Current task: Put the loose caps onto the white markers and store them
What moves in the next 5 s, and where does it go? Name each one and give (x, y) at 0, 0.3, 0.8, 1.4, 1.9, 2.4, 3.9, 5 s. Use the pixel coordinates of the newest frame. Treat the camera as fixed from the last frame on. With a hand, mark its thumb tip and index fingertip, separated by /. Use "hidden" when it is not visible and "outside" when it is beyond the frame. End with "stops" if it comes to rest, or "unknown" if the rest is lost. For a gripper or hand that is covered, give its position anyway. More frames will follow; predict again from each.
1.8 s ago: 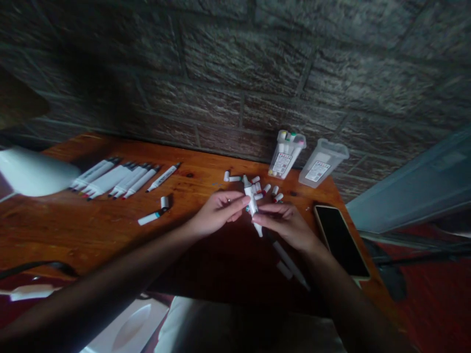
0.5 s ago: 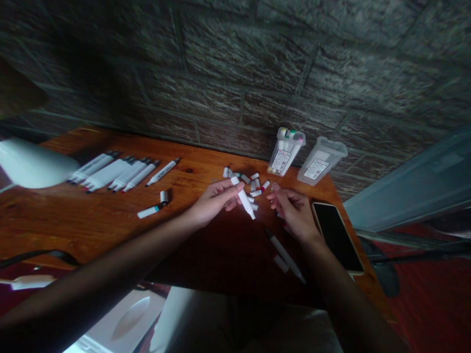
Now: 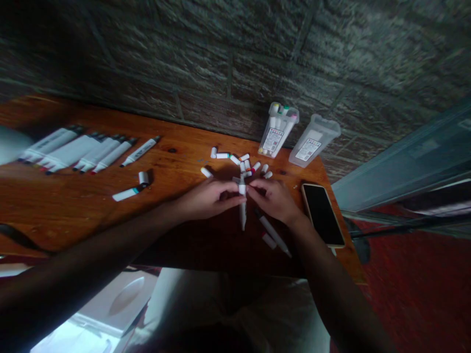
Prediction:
white marker with yellow end: (242, 202) (256, 230) (256, 230) (255, 207) (262, 168) (260, 164) (274, 163) (287, 164)
white marker cap: hidden (236, 181) (236, 181) (236, 181) (236, 181) hidden hidden (240, 169)
left hand: (245, 202)/(246, 201) (245, 213)/(233, 217) (234, 158)/(216, 177) (223, 120)/(220, 137) (229, 162)/(224, 172) (231, 167)/(232, 169) (238, 180)/(243, 177) (238, 174)/(245, 166)
right hand: (248, 188)/(246, 196) (251, 183)/(247, 187) (250, 183)/(250, 188) (243, 195)/(242, 192) (262, 161)/(259, 155) (264, 161)/(261, 152) (284, 146)/(277, 152) (265, 159)/(265, 155)

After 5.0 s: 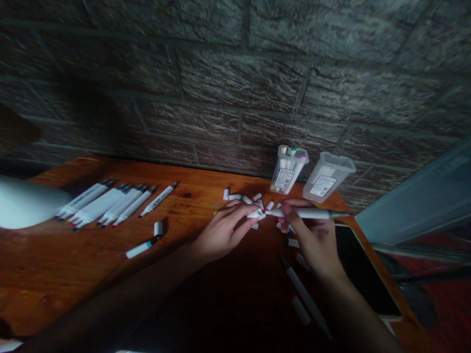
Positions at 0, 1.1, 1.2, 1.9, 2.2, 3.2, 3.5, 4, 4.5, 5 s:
white marker with yellow end: (308, 213) (296, 222) (296, 223) (311, 223) (300, 226) (312, 219) (299, 222) (313, 216) (299, 221) (310, 221)
white marker cap: (256, 214) (255, 220) (255, 217) (252, 216) (253, 219) (254, 216) (252, 217) (248, 216) (248, 220) (250, 209)
left hand: (255, 222)/(261, 212) (255, 226)/(262, 218) (254, 224)/(261, 216) (253, 222)/(256, 213) (255, 224)/(259, 216) (254, 223)/(261, 213) (254, 221)/(259, 216) (252, 218)/(252, 216) (252, 220)/(252, 217) (256, 219)/(256, 207)
right hand: (283, 209)/(282, 204) (269, 222)/(269, 218) (270, 221)/(269, 216) (278, 219)/(281, 213) (270, 222)/(271, 218) (278, 216)/(284, 212) (274, 220)/(276, 217) (282, 211)/(286, 211) (271, 219)/(274, 216) (285, 213)/(285, 206)

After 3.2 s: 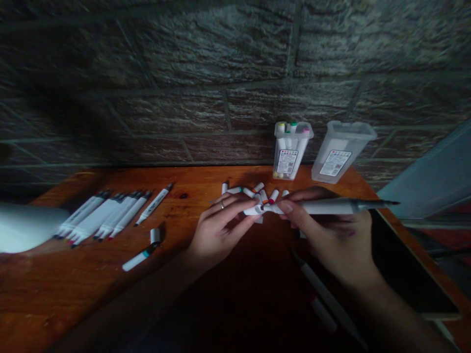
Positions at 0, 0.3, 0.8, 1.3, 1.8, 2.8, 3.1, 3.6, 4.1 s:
white marker with yellow end: (325, 207) (309, 212) (326, 202) (308, 211) (323, 210) (309, 215) (344, 194) (323, 214) (338, 195)
white marker cap: (254, 210) (252, 211) (246, 211) (248, 215) (248, 203) (255, 213) (259, 214) (257, 213) (261, 220)
left hand: (255, 218)/(261, 205) (255, 216)/(259, 210) (251, 212)/(251, 210) (252, 214)/(250, 211) (257, 213)/(254, 199) (262, 223)/(266, 213) (264, 224)/(267, 219) (264, 224)/(269, 218) (266, 232)/(272, 224)
right hand: (280, 208)/(287, 202) (277, 212)/(278, 208) (284, 200)/(290, 199) (271, 212)/(275, 208) (288, 202)/(287, 194) (272, 218)/(272, 209) (300, 192)/(302, 184) (280, 214)/(280, 209) (299, 194)/(300, 187)

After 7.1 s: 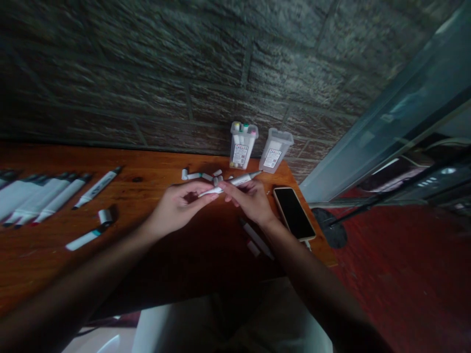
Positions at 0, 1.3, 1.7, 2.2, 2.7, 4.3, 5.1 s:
white marker with yellow end: (237, 182) (227, 170) (228, 167) (224, 166) (221, 166) (246, 217) (250, 209)
smartphone with cable: (294, 213) (294, 208) (329, 229) (317, 226) (310, 220) hidden (298, 211)
left hand: (217, 196)/(216, 192) (212, 187)/(216, 182) (211, 183)/(215, 184) (210, 182)/(212, 183) (209, 182)/(210, 179) (232, 221)/(237, 220) (234, 219)/(240, 213)
right hand: (221, 185)/(223, 197) (290, 211)/(292, 204) (349, 225)/(330, 211) (334, 217)/(306, 210) (322, 205)/(298, 211) (388, 199)/(302, 174) (253, 190)/(245, 216)

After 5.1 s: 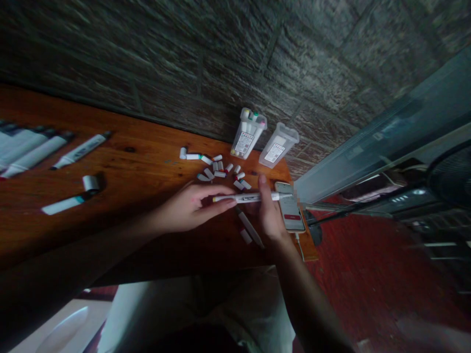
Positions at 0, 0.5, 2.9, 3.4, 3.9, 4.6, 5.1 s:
white marker with yellow end: (250, 198) (237, 167) (226, 183) (227, 182) (233, 177) (189, 138) (186, 141)
left hand: (234, 205)/(240, 201) (215, 176)/(216, 182) (204, 169)/(198, 196) (208, 169)/(214, 189) (208, 168)/(212, 187) (184, 141)/(194, 157) (184, 138)/(193, 154)
right hand: (257, 180)/(243, 204) (228, 155)/(233, 173) (227, 170)/(224, 183) (231, 167)/(228, 179) unknown

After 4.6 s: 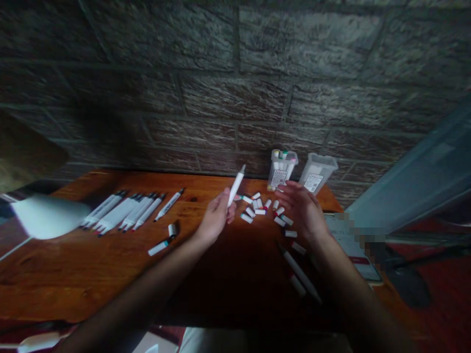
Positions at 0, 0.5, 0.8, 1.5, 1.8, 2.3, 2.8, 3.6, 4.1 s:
white marker with yellow end: (235, 187) (233, 190) (233, 190) (258, 215) (251, 206) (234, 192) (235, 196) (230, 192) (231, 193)
white marker with grey band: (300, 274) (300, 274) (300, 274) (294, 256) (291, 250) (288, 240) stops
white cap with pink end: (297, 285) (297, 285) (297, 285) (295, 267) (294, 260) (292, 250) (288, 248) stops
left hand: (233, 191)/(240, 201) (232, 189)/(239, 199) (235, 191)/(240, 194) (259, 222)/(263, 217) (248, 215)/(253, 208) (237, 197)/(239, 191) (237, 201)/(242, 190) (228, 190)/(240, 197) (230, 190)/(241, 199)
right hand: (292, 189)/(287, 187) (288, 193)/(287, 184) (297, 186)/(292, 185) (305, 287)/(289, 275) (291, 258)/(291, 234) (303, 257)/(291, 242) (277, 192)/(272, 192) (281, 212)/(280, 213) (269, 214)/(265, 213)

